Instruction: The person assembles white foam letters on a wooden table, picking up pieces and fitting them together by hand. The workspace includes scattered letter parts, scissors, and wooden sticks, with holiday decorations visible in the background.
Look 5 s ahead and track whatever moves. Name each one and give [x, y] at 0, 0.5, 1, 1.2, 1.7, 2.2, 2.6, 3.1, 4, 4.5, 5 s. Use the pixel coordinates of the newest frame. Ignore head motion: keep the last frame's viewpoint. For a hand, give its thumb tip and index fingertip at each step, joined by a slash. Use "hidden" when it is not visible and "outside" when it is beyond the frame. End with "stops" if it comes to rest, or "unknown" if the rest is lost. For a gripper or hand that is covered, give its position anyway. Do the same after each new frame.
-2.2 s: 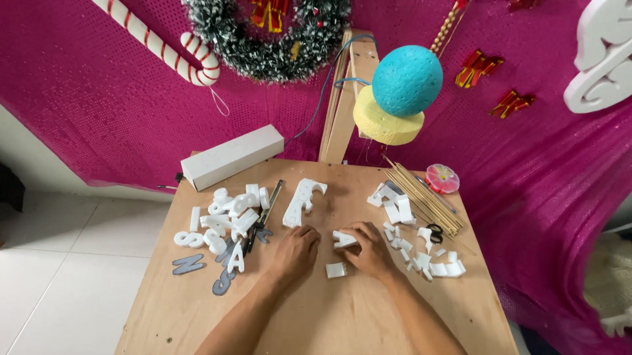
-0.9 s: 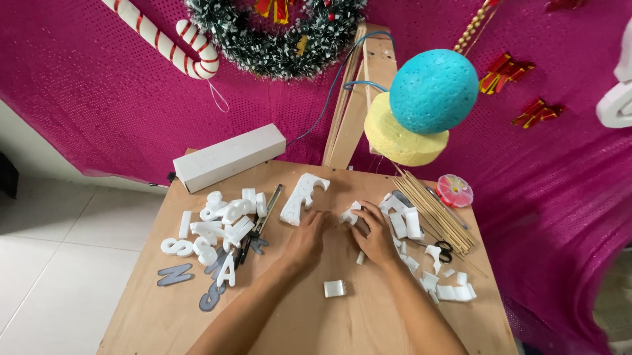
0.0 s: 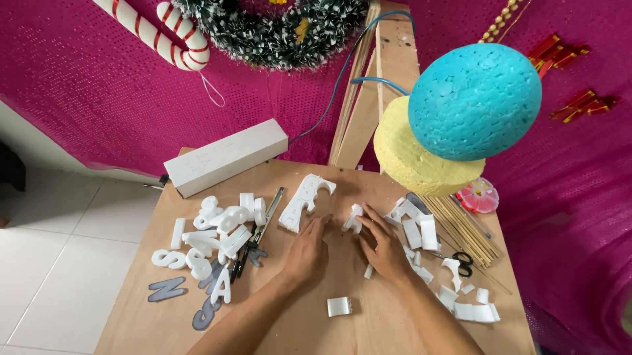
right hand: [359, 236]/[355, 217] [356, 238]/[352, 220] [356, 238]/[351, 221] [356, 238]/[351, 221] [356, 238]/[351, 221] [357, 239]/[351, 222] [357, 239]/[350, 222] [357, 240]/[351, 223] [357, 242]/[352, 227] stops

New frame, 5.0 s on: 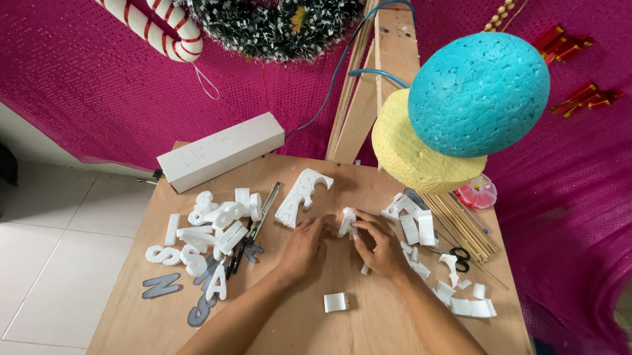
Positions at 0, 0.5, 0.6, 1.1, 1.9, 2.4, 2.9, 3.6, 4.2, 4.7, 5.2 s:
right hand: [353, 235]/[351, 227] [354, 236]/[351, 228] [354, 237]/[352, 229] [353, 238]/[351, 230] [353, 240]/[351, 233] [352, 241]/[351, 232] [352, 242]/[349, 233] [351, 243]/[349, 234] [350, 245]/[349, 236] stops

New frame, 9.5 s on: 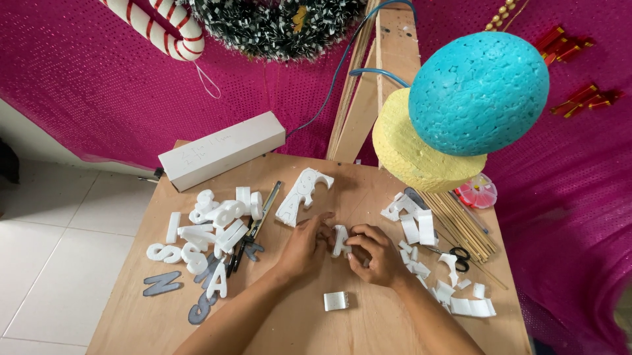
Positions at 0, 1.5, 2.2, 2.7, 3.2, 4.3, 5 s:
white foam letter A: [341, 241] [334, 244] [350, 248] [365, 235] [359, 224] [346, 221] [346, 222]
thin white foam slice: hidden hidden [318, 239] [234, 219] [240, 210] stops
left hand: [321, 242]/[334, 216] [321, 246]/[331, 219] [310, 240]/[316, 230] [234, 209]/[238, 198] [322, 236]/[331, 222] [332, 222]/[334, 217] [335, 222]/[336, 217]
right hand: [349, 256]/[347, 246] [347, 254]/[342, 246] [365, 254]/[361, 247] [381, 241]/[374, 238] [366, 233]/[368, 220] [358, 231]/[353, 212] [356, 232]/[354, 215]

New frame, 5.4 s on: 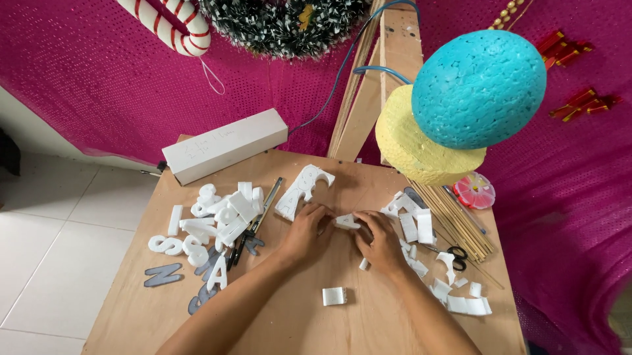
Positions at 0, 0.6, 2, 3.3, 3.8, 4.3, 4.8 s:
left hand: [334, 224]/[336, 220] [334, 225]/[336, 221] [332, 233]/[333, 224] [329, 224]/[331, 219] [327, 233]/[331, 213] [324, 238]/[335, 202] [328, 238]/[336, 209]

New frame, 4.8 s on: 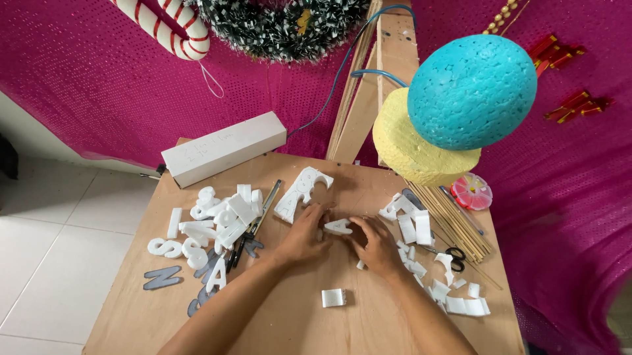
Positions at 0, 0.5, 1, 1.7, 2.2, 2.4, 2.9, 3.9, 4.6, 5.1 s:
white foam letter A: [338, 227] [338, 225] [339, 224] [341, 224] [342, 224] [342, 225] [344, 225] [345, 225] [344, 218] [372, 244]
left hand: [327, 240]/[335, 211] [324, 235]/[335, 208] [326, 234]/[335, 208] [328, 234]/[337, 207] [329, 233]/[335, 210] [330, 233]/[334, 212] [330, 231]/[333, 216] [332, 229]/[332, 221] [332, 219]/[336, 209] [317, 249]/[328, 244]
right hand: [346, 237]/[349, 218] [345, 235]/[350, 217] [344, 233]/[349, 215] [346, 233]/[350, 214] [349, 235]/[351, 216] [350, 235]/[353, 217] [351, 236]/[354, 217] [354, 237]/[356, 217] [355, 230]/[357, 212] [364, 260]/[384, 252]

